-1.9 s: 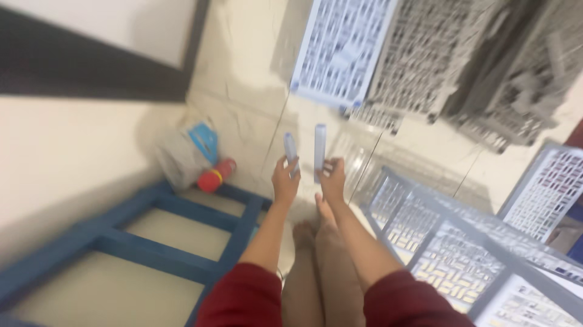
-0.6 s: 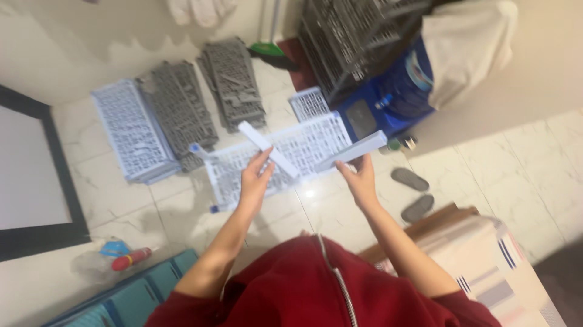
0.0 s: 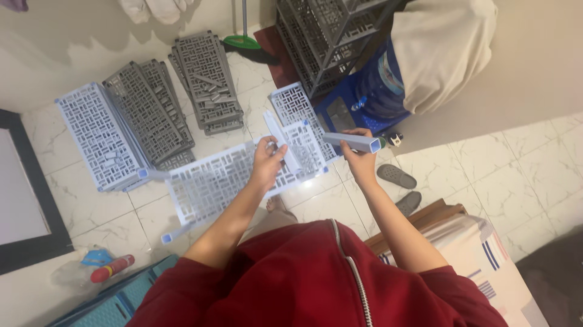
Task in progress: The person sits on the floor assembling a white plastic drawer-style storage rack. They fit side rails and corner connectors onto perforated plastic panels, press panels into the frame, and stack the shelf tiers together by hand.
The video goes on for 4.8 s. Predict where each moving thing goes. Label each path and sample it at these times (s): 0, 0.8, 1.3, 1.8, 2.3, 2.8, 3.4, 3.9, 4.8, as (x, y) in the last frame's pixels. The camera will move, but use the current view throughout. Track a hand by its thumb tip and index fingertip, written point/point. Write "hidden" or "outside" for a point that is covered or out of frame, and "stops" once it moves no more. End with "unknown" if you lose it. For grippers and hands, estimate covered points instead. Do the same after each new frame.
light blue square plastic post: (352, 141) (320, 105) (310, 115) (305, 111) (309, 117) (314, 125) stops
light blue square plastic post: (282, 143) (281, 195) (283, 221) (284, 219) (287, 174) (310, 169) (329, 168) (323, 165) hidden
left hand: (285, 147)/(278, 140) (289, 175)/(284, 175) (289, 202)/(285, 203) (291, 198)/(286, 198) (292, 156)/(290, 155) (312, 155)/(302, 161) (310, 191)/(305, 189) (319, 189)/(313, 183) (334, 177)/(317, 163)
right hand: (343, 142)/(352, 134) (308, 121)/(309, 116) (301, 129)/(300, 120) (282, 98)/(279, 73) (278, 125)/(272, 105) (336, 184)/(322, 160) (345, 167)/(342, 161) (333, 166)/(333, 160) (302, 163)/(303, 133)

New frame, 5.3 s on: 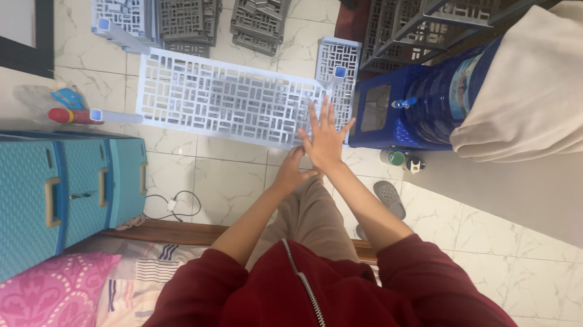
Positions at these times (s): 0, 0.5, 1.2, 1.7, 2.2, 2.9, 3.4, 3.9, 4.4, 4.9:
light blue tiered plastic rack: (230, 100) (207, 96) (234, 109) stops
light blue perforated shelf with end handles: (338, 86) (338, 86) (338, 86) (332, 103) (328, 102) (357, 69) (232, 23) (141, 68) (159, 79) (169, 81)
left hand: (317, 173)/(309, 145) (284, 158)/(281, 142) (307, 177)/(305, 172) (317, 122)/(305, 112) (304, 134)/(303, 135) (307, 160)/(300, 148) (260, 143)/(243, 136) (217, 132)/(204, 136) (209, 125)/(198, 135) (206, 129)/(197, 139)
right hand: (300, 128)/(311, 102) (263, 129)/(277, 110) (343, 144)/(341, 142) (337, 111)/(352, 107) (346, 125)/(343, 130) (397, 131)/(384, 129) (339, 51)/(330, 57) (280, 18)/(276, 48) (254, 29)/(249, 50) (249, 37)/(240, 59)

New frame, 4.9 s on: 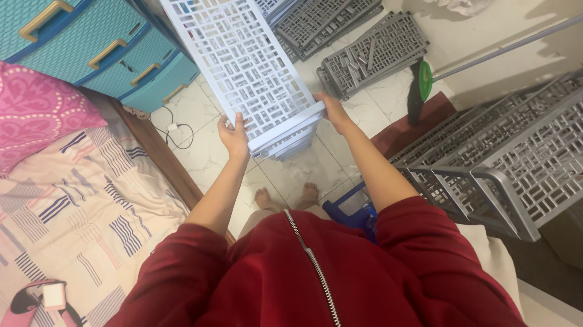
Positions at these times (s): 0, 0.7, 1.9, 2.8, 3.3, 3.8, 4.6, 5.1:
light blue tiered plastic rack: (264, 114) (264, 114) (264, 114) (264, 114) (239, 64) (262, 69) (271, 76) (272, 73)
light blue perforated shelf with end handles: (241, 64) (248, 70) (252, 81) (244, 58) (235, 42) (256, 51) (270, 62) (269, 55)
left hand: (239, 108)/(228, 108) (237, 109)/(227, 109) (240, 117)/(230, 117) (264, 131)/(246, 108) (268, 124)/(257, 108) (315, 115)/(310, 100) (209, 17)/(209, 11) (225, 15)/(229, 2)
right hand: (316, 83)/(301, 89) (310, 89)/(300, 90) (247, 161)/(247, 147) (280, 94)/(296, 62) (270, 107)/(280, 73) (318, 131)/(367, 116) (219, 47)/(220, 38) (248, 19)/(257, 3)

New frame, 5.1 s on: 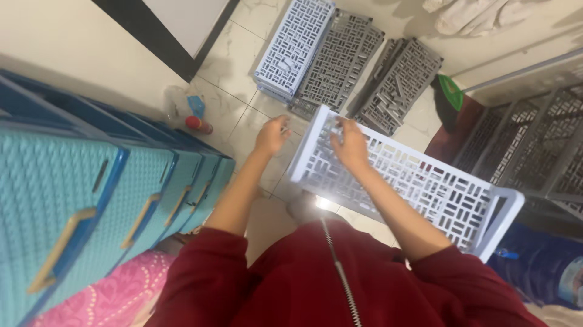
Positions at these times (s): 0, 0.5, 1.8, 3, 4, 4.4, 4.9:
light blue tiered plastic rack: (387, 182) (381, 197) (365, 234) (371, 229) stops
light blue perforated shelf with end handles: (405, 182) (412, 197) (458, 228) (465, 226) (476, 231) (473, 229) (471, 228)
left hand: (292, 131)/(290, 117) (320, 138)/(331, 120) (370, 207)/(369, 196) (413, 199)/(411, 179) (386, 206)/(432, 205) (398, 201)/(419, 165) (420, 205)/(410, 173)
right hand: (332, 135)/(337, 118) (348, 143)/(350, 122) (425, 295)/(453, 304) (384, 271)/(436, 304) (399, 271)/(442, 281) (402, 272)/(442, 282) (398, 271)/(437, 282)

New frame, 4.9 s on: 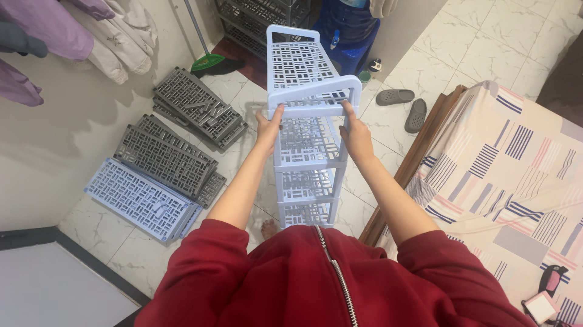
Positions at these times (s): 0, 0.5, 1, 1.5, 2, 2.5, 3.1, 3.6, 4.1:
light blue tiered plastic rack: (308, 145) (308, 146) (309, 149) (303, 119) (303, 117) (298, 114) (245, 149) (236, 162) (201, 177)
light blue perforated shelf with end handles: (304, 68) (302, 72) (303, 74) (298, 98) (300, 109) (295, 107) (243, 144) (233, 160) (197, 177)
left hand: (283, 108)/(259, 111) (282, 112)/(271, 120) (283, 120)/(260, 122) (299, 182)/(274, 167) (291, 165)/(276, 142) (328, 190)/(324, 170) (193, 230)/(199, 218) (184, 240)/(184, 245) (148, 303)/(167, 303)
right hand: (341, 130)/(346, 101) (346, 105)/(350, 113) (348, 112)/(353, 114) (352, 161)/(362, 146) (367, 149)/(386, 123) (337, 160)/(343, 144) (278, 188)/(270, 178) (272, 90)/(278, 91) (218, 74)/(228, 78)

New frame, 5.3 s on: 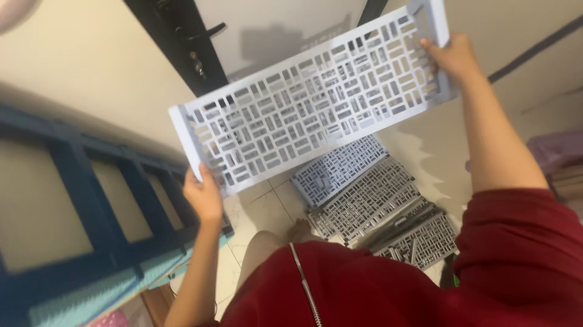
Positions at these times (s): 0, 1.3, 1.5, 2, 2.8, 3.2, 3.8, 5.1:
light blue tiered plastic rack: (314, 104) (335, 69) (335, 69) (335, 69) (335, 69) (335, 69) hidden hidden
light blue perforated shelf with end handles: (314, 100) (334, 67) (334, 67) (334, 67) hidden hidden hidden hidden
stack of light blue perforated panels: (339, 170) (339, 170) (339, 170) (339, 170) (329, 180) (302, 197) (271, 238) (284, 283)
left hand: (203, 166)/(210, 168) (290, 164)/(284, 145) (302, 183)/(310, 175) (300, 185)/(298, 172) (300, 182)/(296, 175) (273, 203)/(269, 197) (241, 261)/(239, 252) outside/(261, 323)
right hand: (420, 42)/(427, 50) (408, 77)/(426, 61) (403, 137)/(415, 132) (328, 208)/(338, 205) (317, 195)/(332, 191) (294, 219)/(309, 215) (272, 271)/(287, 261) outside/(306, 318)

